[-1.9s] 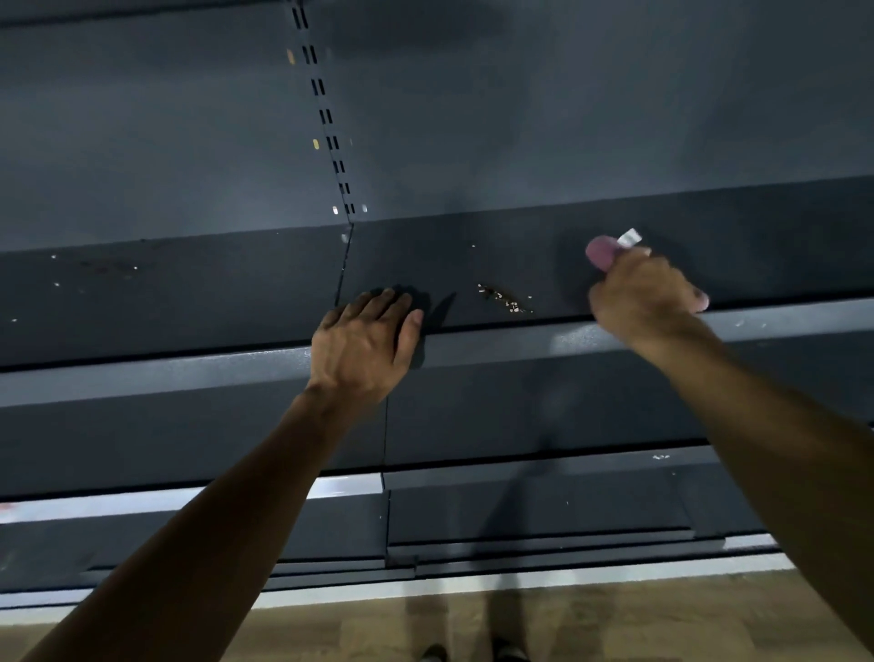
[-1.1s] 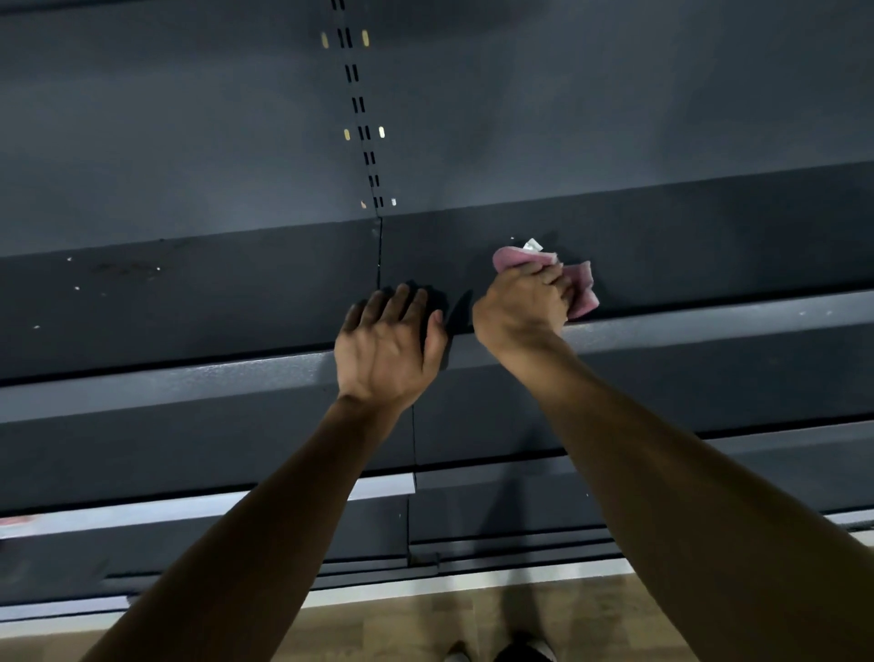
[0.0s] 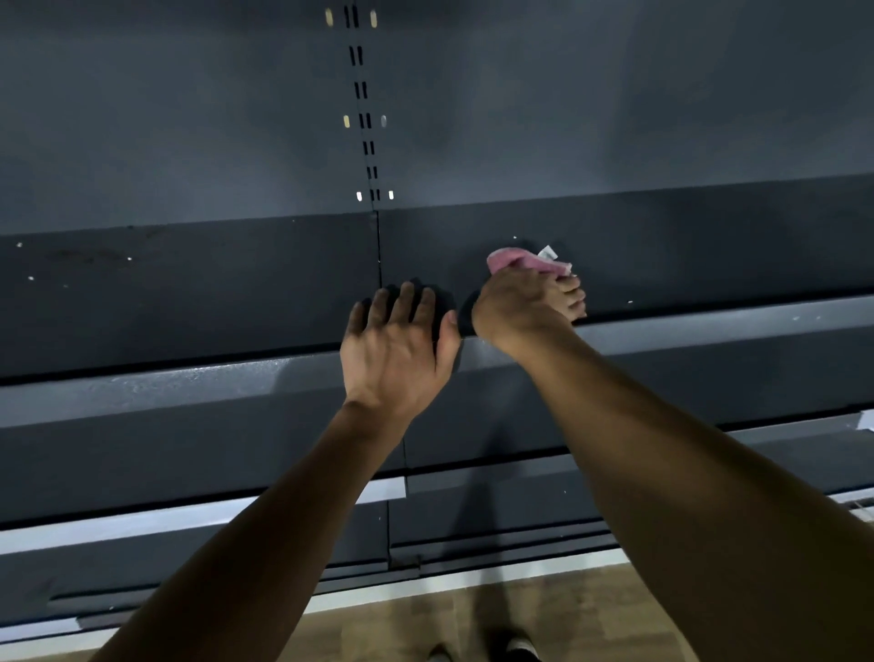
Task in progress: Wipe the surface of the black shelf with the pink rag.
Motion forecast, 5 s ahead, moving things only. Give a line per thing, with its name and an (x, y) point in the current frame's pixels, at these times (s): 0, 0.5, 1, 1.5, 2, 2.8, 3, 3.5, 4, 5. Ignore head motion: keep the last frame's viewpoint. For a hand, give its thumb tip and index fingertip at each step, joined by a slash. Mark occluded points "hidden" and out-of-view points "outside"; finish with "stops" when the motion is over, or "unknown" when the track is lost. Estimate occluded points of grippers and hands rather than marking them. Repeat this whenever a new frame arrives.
pink rag: (527, 265) (527, 229) (516, 226) (476, 238) (663, 203) (588, 265) (556, 255) (446, 258) (585, 197) (467, 269)
left hand: (445, 308)/(422, 299) (443, 310)/(419, 299) (439, 311)/(419, 295) (438, 310)/(424, 291) (439, 308)/(423, 292) (436, 309)/(424, 291) (438, 309)/(423, 290) (439, 307)/(425, 296) (415, 323)/(395, 296) (359, 345)/(349, 311)
right hand: (514, 283)/(566, 265) (547, 224)/(555, 224) (532, 225)/(541, 225) (503, 237)/(497, 245) (682, 223)/(695, 201) (539, 279)/(580, 245) (509, 271)/(546, 236) (446, 272)/(427, 249) (599, 226)/(586, 216) (421, 286)/(466, 252)

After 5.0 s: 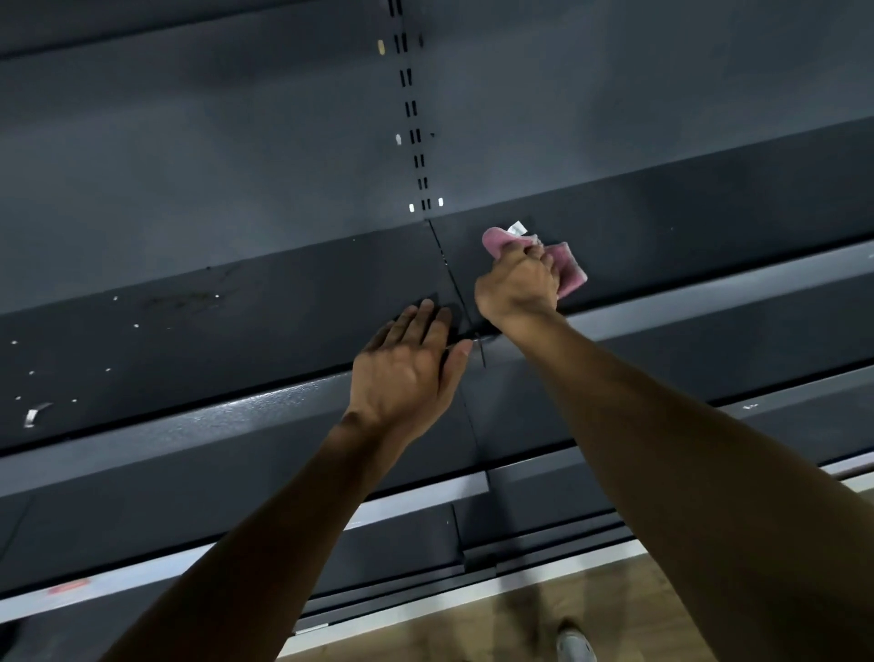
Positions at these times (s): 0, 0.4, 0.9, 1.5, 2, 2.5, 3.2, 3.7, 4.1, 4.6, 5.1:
pink rag: (538, 257) (524, 261) (489, 261) (363, 269) (516, 211) (482, 260) (489, 212) (543, 261) (395, 249) (456, 190) (437, 257)
left hand: (457, 339)/(435, 312) (462, 343)/(433, 316) (461, 342)/(432, 313) (449, 338)/(424, 335) (457, 345)/(429, 314) (456, 345)/(430, 315) (456, 345)/(429, 313) (456, 346)/(430, 314) (447, 346)/(427, 332) (458, 348)/(431, 312) (452, 346)/(427, 323)
right hand: (497, 279)/(532, 242) (475, 266)/(507, 248) (507, 266)/(502, 263) (378, 265)/(368, 260) (556, 205)/(547, 185) (497, 277)/(493, 262) (528, 193)/(513, 191) (526, 291)/(545, 269) (410, 271)/(413, 267) (474, 211)/(469, 207) (421, 282)/(432, 260)

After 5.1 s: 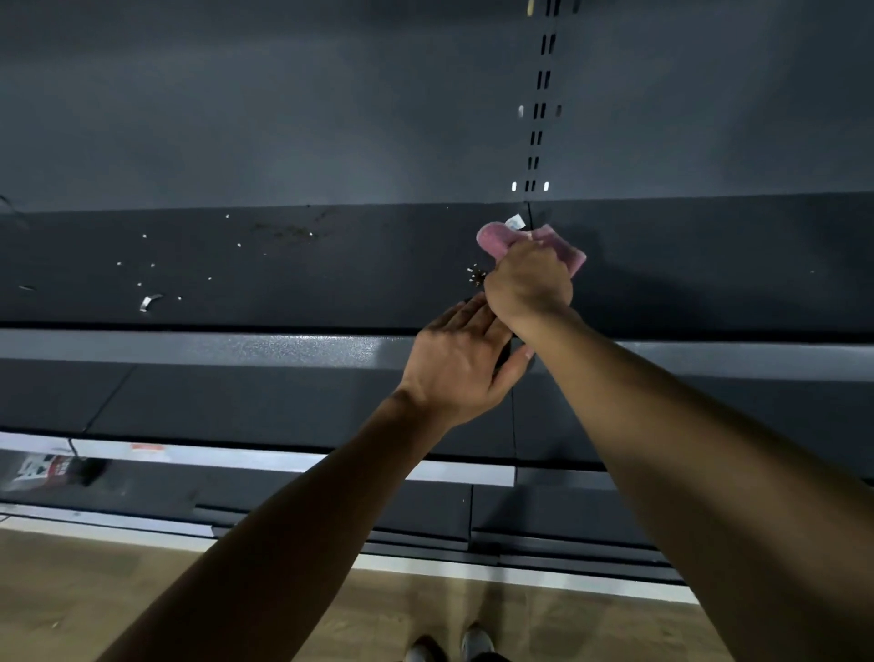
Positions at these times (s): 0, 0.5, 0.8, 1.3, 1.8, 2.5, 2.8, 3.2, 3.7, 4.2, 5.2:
pink rag: (527, 244) (524, 245) (507, 251) (379, 262) (444, 220) (340, 255) (414, 232) (420, 256) (367, 256) (374, 241) (382, 243)
left hand: (519, 339)/(500, 309) (475, 332)/(459, 300) (364, 313)/(350, 289) (283, 317)/(287, 300) (283, 318)/(284, 300) (284, 321)/(285, 301) (282, 321)/(285, 298) (285, 320)/(283, 303) (284, 319)/(283, 301) (284, 310)/(283, 287) (286, 302)/(299, 284)
right hand: (504, 266)/(521, 245) (509, 262)/(512, 257) (486, 275)/(498, 266) (376, 284)/(380, 266) (456, 230)/(475, 235) (350, 265)/(368, 266) (434, 216)/(456, 220) (432, 260)/(453, 266) (368, 264)/(390, 262) (388, 239)/(388, 257) (391, 247)/(404, 243)

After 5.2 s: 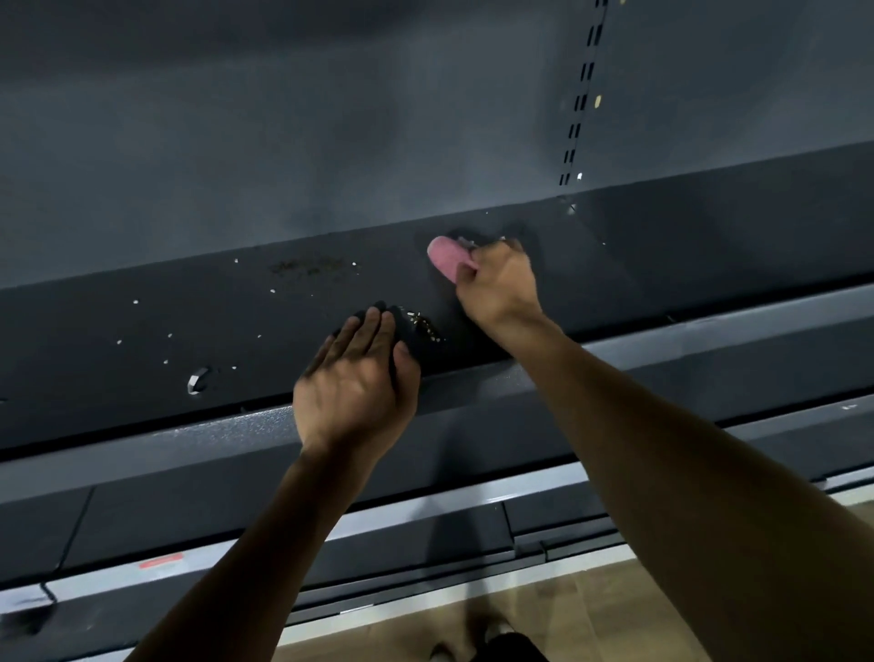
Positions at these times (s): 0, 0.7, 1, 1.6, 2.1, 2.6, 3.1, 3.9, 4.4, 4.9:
pink rag: (453, 259) (491, 208) (443, 233) (425, 294) (567, 213) (540, 201) (487, 229) (424, 287) (529, 251) (463, 296)
left hand: (390, 344)/(380, 321) (388, 344)/(381, 318) (389, 346)/(386, 318) (393, 347)/(389, 325) (415, 324)/(403, 311) (400, 331)/(393, 310) (398, 334)/(392, 310) (395, 341)/(379, 327) (329, 352)/(321, 339) (325, 358)/(319, 339)
right hand: (471, 261)/(474, 256) (498, 206)/(517, 207) (444, 226)/(453, 230) (451, 294)/(444, 294) (588, 230)/(576, 230) (558, 214)/(565, 198) (506, 236)/(501, 222) (441, 299)/(450, 281) (542, 262)/(559, 257) (471, 303)/(498, 296)

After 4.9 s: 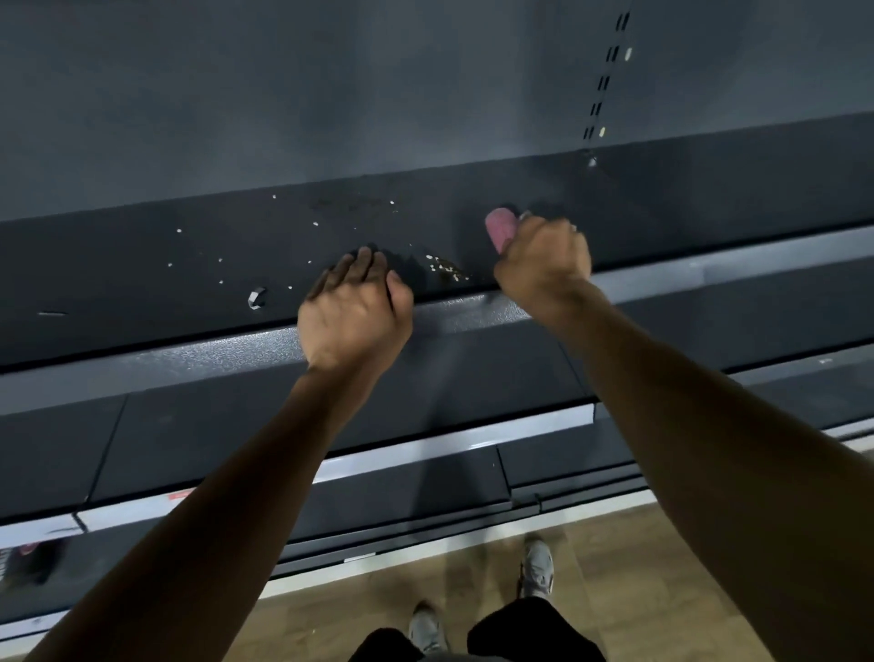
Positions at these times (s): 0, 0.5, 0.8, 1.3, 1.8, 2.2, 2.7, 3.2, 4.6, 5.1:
pink rag: (504, 228) (511, 198) (584, 217) (463, 231) (461, 220) (462, 237) (401, 237) (432, 246) (388, 252) (344, 233)
left hand: (382, 276)/(369, 263) (381, 278)/(372, 264) (379, 276)/(370, 262) (380, 275)/(371, 262) (362, 296)/(341, 273) (320, 316)/(306, 291) (320, 315)/(304, 294) (323, 319)/(305, 294) stops
right hand: (513, 233)/(536, 229) (533, 203)/(532, 203) (592, 231)/(606, 226) (473, 240)/(467, 239) (456, 203)/(475, 241) (470, 242)/(490, 248) (411, 235)/(413, 258) (443, 276)/(462, 256) (390, 271)/(383, 274) (342, 251)/(342, 243)

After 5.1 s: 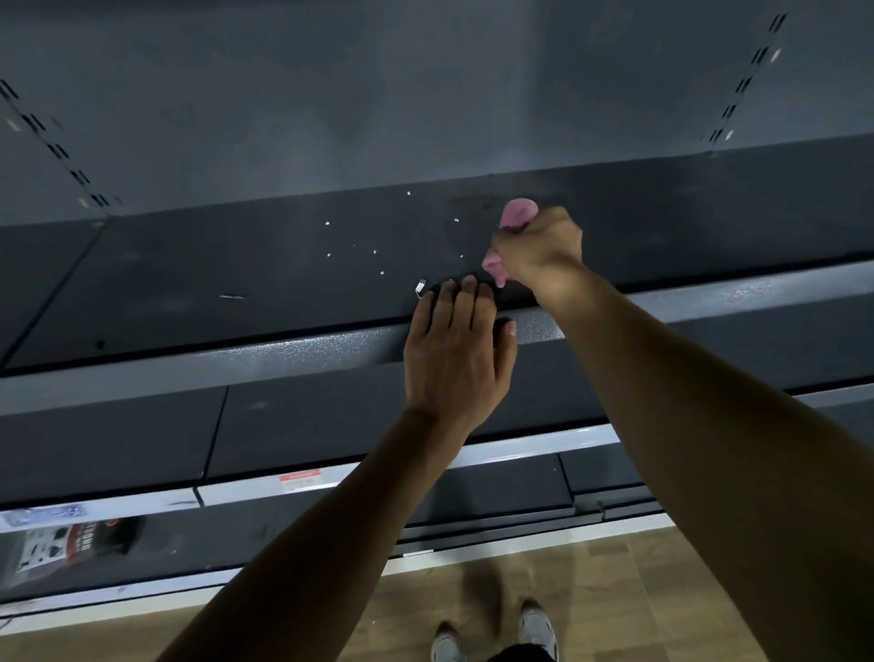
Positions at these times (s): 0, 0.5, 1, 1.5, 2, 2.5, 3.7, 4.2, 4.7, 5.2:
pink rag: (512, 229) (567, 222) (548, 214) (462, 213) (584, 193) (553, 184) (492, 195) (596, 230) (587, 188) (535, 156)
left hand: (498, 317)/(472, 288) (434, 300)/(406, 271) (422, 291)/(396, 271) (421, 291)/(398, 272) (418, 291)/(399, 274) (418, 293)/(401, 274) (415, 296)/(399, 278) (474, 283)/(452, 262) (532, 244)/(513, 268) (532, 259)/(517, 254)
right hand: (508, 247)/(508, 239) (573, 203)/(560, 238) (544, 238)/(540, 226) (469, 223)/(469, 238) (594, 187)/(591, 211) (554, 210)/(558, 198) (513, 199)/(510, 223) (595, 251)/(616, 239) (594, 201)/(610, 194) (533, 178)/(531, 171)

